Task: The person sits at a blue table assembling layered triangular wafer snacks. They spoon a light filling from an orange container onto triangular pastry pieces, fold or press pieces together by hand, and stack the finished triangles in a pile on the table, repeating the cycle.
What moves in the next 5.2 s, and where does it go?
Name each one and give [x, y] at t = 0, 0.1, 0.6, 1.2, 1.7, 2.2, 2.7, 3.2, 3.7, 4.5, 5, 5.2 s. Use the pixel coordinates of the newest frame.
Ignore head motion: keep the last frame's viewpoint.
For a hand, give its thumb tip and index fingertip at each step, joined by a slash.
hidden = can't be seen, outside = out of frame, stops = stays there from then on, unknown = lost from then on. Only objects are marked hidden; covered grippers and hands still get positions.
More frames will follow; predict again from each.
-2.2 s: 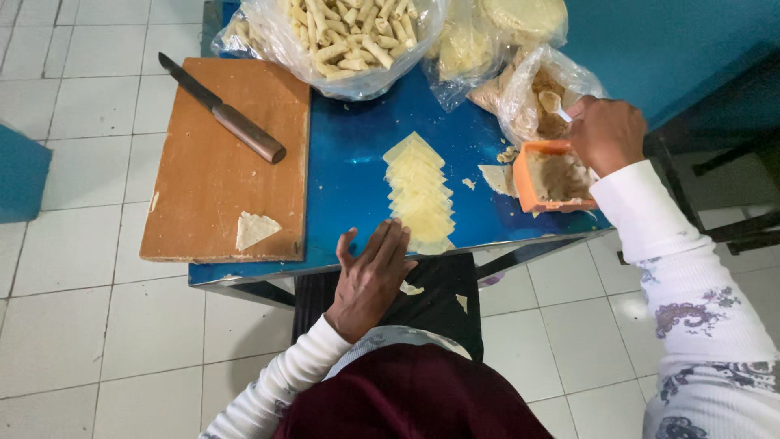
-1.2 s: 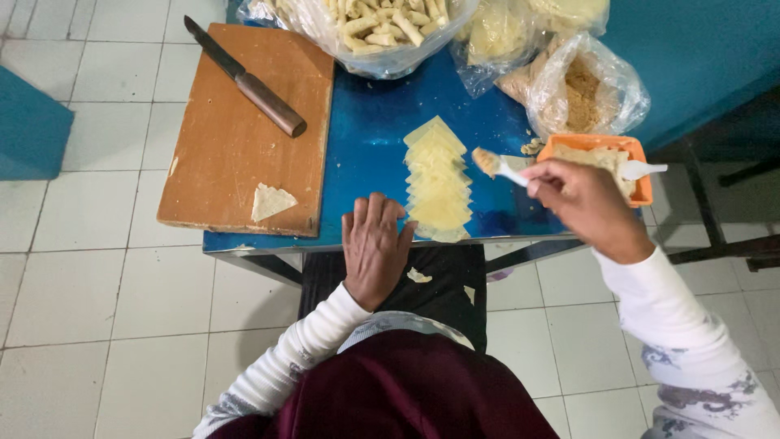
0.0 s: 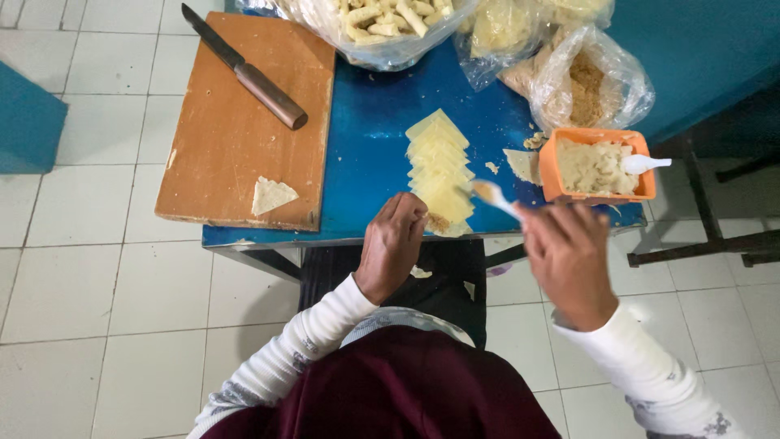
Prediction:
small white plastic spoon: [498, 199] [575, 130] hidden hidden hidden hidden hidden hidden hidden hidden hidden hidden
thin yellow pastry wrapper: [446, 223] [446, 223] [445, 223] [446, 220] [440, 219] [439, 215] [438, 214] [439, 214] [440, 212] [446, 207] [461, 180] [460, 178]
left hand: [423, 218]/[417, 215] [425, 220]/[422, 211] [428, 232]/[430, 216] [421, 224]/[430, 208] [431, 236]/[431, 220] [429, 212]/[431, 212] [436, 208]/[434, 203] [437, 210]/[438, 204] [439, 204]/[437, 199] [436, 245]/[440, 213] stops
right hand: [532, 226]/[523, 204] [597, 160]/[591, 145] [481, 231]/[482, 210] [457, 242]/[469, 223] [452, 224]/[452, 220] [447, 219]/[445, 212] [445, 218]/[447, 213] [445, 216]/[449, 205] [459, 214]/[457, 205] [462, 207]/[443, 192] [472, 204]/[444, 169] [455, 198]/[448, 153]

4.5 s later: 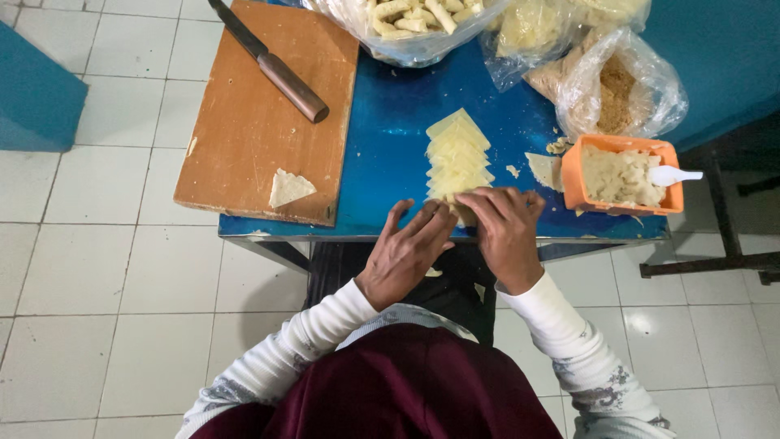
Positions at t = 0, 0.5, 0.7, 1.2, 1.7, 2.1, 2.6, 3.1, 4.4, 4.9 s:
small white plastic spoon: hidden hidden hidden hidden hidden hidden hidden hidden [614, 95] [623, 125]
thin yellow pastry wrapper: [461, 209] [478, 182] [477, 180] [480, 87] hidden hidden hidden hidden hidden hidden
right hand: [477, 210]/[458, 193] [487, 206]/[461, 170] [470, 200]/[466, 154] [507, 92]/[503, 58] [629, 72]/[623, 66] [637, 100]/[634, 100] [658, 115]/[646, 113] [663, 112]/[654, 109] [641, 82]/[627, 92] [638, 115]/[640, 113]

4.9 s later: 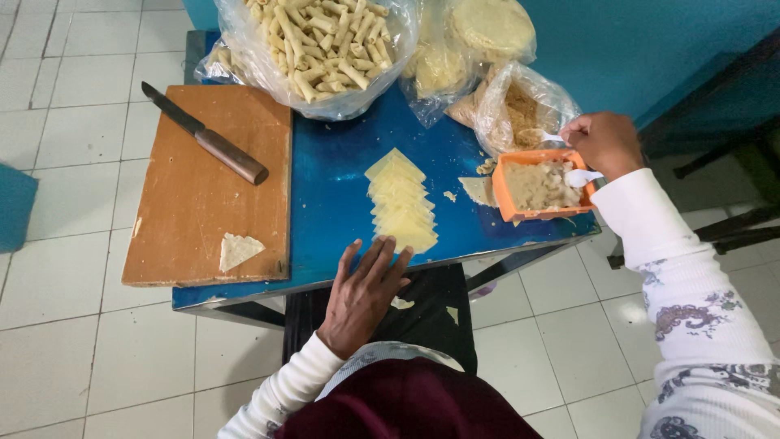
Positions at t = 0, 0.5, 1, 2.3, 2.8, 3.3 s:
small white plastic spoon: [545, 137] [536, 139] [499, 156] [474, 190] [506, 166] [538, 143]
left hand: [406, 280]/[409, 248] [393, 251]/[379, 236] [393, 245]/[382, 234] [380, 240]/[384, 231] [388, 244]/[384, 225] [392, 246]/[386, 236]
right hand: [555, 126]/[557, 124] [545, 128]/[547, 126] [529, 153]/[526, 156] [499, 199]/[498, 194] [520, 119]/[516, 130] [439, 240]/[442, 232]

